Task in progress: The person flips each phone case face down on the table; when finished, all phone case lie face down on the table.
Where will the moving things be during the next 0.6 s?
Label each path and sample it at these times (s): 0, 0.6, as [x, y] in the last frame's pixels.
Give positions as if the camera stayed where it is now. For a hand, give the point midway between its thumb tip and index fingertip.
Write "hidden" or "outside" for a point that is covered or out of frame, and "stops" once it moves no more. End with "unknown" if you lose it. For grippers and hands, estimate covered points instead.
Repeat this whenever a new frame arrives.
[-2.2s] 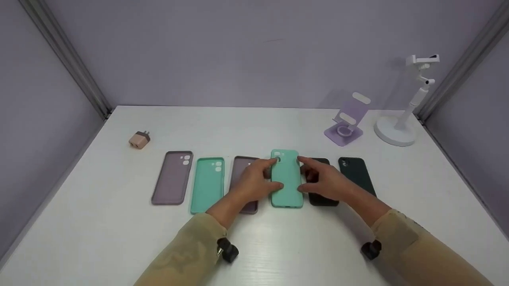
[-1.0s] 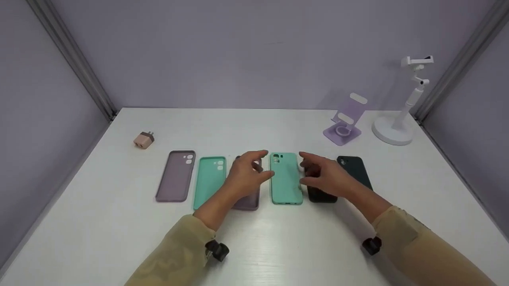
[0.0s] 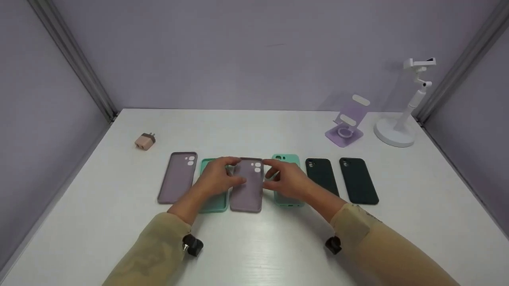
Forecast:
right hand: [262, 172] [257, 181]

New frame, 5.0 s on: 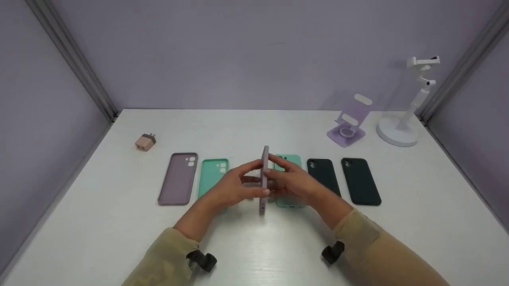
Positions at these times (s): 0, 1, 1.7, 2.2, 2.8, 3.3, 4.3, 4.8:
left hand: [267, 173] [261, 171] [251, 166] [251, 168] [251, 171] stops
right hand: [266, 161] [268, 157] [270, 161] [270, 162] [268, 166] [267, 170] stops

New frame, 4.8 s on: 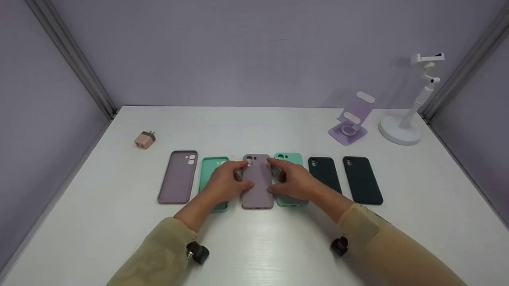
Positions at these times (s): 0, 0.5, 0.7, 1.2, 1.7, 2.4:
left hand: [251, 171] [246, 165] [236, 160] [208, 164] [207, 173] [208, 177]
right hand: [268, 172] [269, 167] [268, 163] [244, 165] [227, 174] [226, 181]

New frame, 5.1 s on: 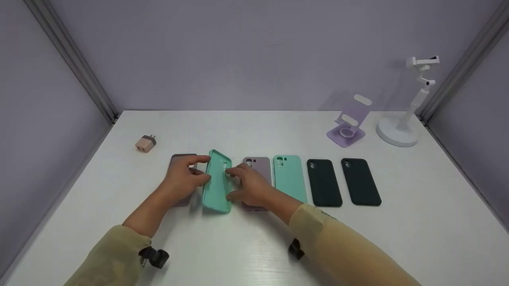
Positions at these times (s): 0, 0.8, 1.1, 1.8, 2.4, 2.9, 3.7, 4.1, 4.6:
mint green phone case: [217, 182] [218, 181] [221, 181] [230, 181] [232, 182] [233, 181] [227, 173] [225, 174] [223, 177]
left hand: [211, 166] [215, 165] [221, 165] [233, 172] [235, 176] [232, 176] [220, 166] stops
right hand: [227, 183] [227, 173] [230, 169] [235, 164] [234, 163] [236, 162] [241, 158] [241, 160] [238, 166]

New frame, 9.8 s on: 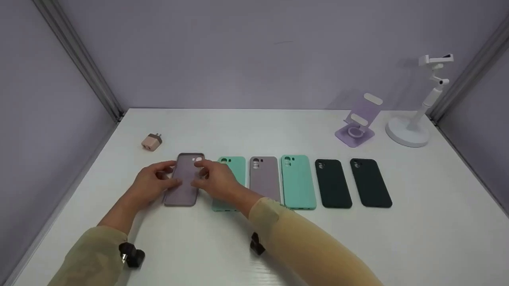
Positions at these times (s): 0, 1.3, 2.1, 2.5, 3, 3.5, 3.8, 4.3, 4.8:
mauve phone case: [185, 180] [185, 179] [186, 175] [189, 174] [188, 175] [195, 177] [201, 178] stops
left hand: [180, 170] [178, 170] [183, 160] [188, 159] [189, 158] [199, 161] [206, 166] [206, 174] [201, 168]
right hand: [195, 172] [197, 177] [198, 178] [197, 178] [195, 169] [201, 161] [208, 160] stops

